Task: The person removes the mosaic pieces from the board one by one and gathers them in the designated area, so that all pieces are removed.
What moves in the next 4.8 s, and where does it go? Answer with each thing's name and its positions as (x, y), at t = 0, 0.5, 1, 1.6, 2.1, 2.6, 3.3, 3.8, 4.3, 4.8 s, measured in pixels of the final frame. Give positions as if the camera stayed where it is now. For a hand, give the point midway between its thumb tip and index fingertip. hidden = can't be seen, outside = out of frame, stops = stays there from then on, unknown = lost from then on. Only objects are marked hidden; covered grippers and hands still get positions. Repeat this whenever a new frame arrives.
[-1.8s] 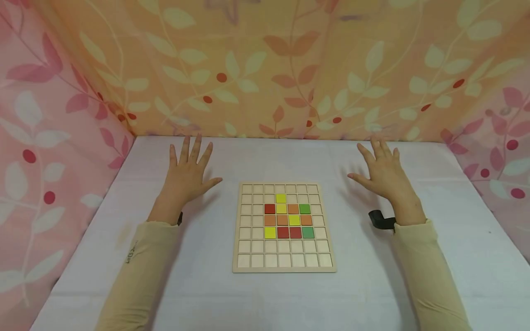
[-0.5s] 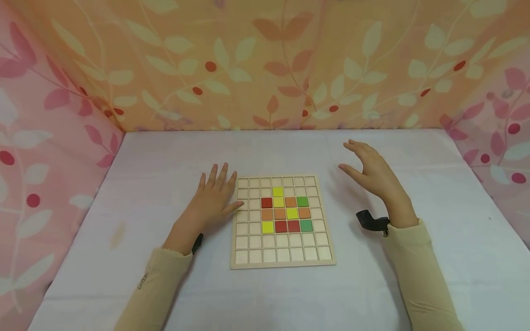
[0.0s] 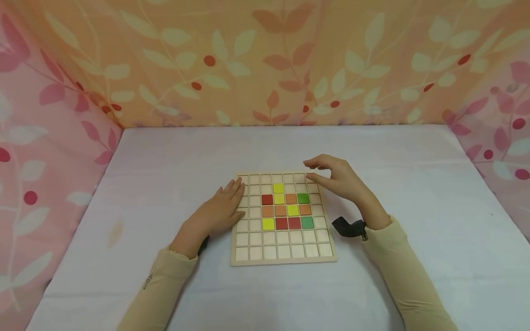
right hand: (305, 172) (285, 184) (280, 188) stops

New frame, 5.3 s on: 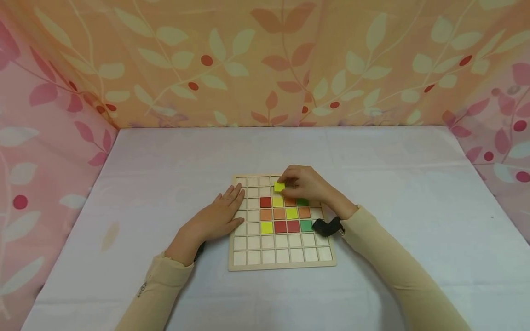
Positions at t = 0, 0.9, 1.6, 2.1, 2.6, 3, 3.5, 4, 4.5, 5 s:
bright yellow square tile: (279, 188) (308, 186) (331, 181) (338, 179) (340, 183) stops
right hand: (279, 189) (310, 186) (333, 182) (341, 180) (343, 183) (343, 185) (344, 184) (344, 182) (347, 177) (345, 173)

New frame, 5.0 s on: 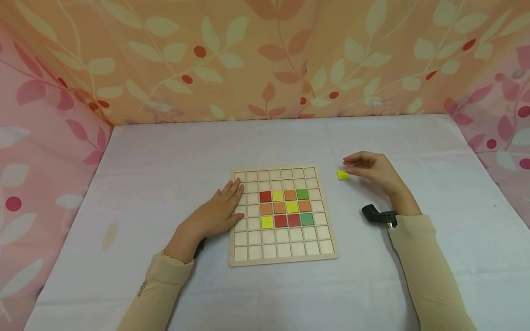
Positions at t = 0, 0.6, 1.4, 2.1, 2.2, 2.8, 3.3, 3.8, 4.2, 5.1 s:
right hand: (346, 166) (330, 168) (300, 179) (276, 188) (274, 188) (266, 191) stops

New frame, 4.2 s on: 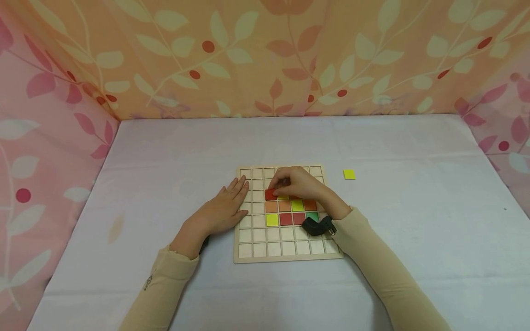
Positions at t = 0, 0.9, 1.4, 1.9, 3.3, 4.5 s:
red square tile: (271, 195) (271, 194) (274, 192) (282, 190) (310, 192) (336, 192)
right hand: (270, 193) (271, 191) (275, 189) (283, 185) (312, 187) (338, 188)

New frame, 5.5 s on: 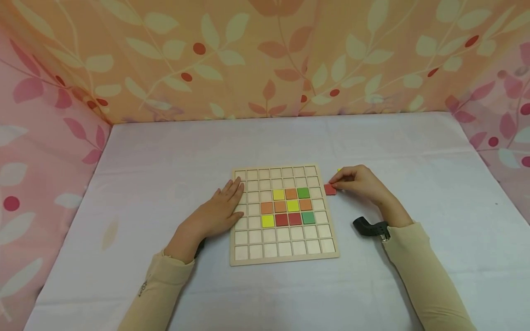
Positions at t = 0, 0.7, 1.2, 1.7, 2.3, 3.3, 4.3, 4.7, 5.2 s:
right hand: (331, 185) (332, 185) (333, 185) (333, 184) (330, 184) (300, 185) (281, 190) (278, 192) (278, 195)

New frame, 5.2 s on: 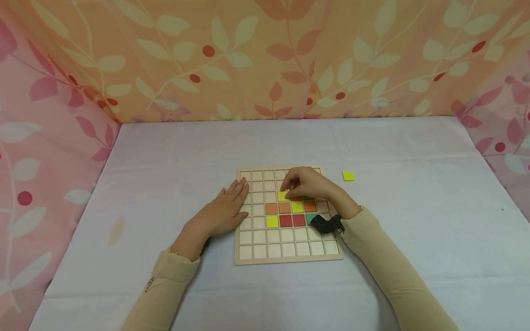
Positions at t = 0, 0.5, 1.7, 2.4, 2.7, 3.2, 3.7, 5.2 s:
pale yellow square tile: (283, 196) (283, 196) (283, 196) (283, 196) (284, 194) (289, 192) (297, 191) (321, 189)
right hand: (283, 196) (282, 199) (281, 199) (281, 200) (282, 196) (289, 194) (297, 188) (322, 185)

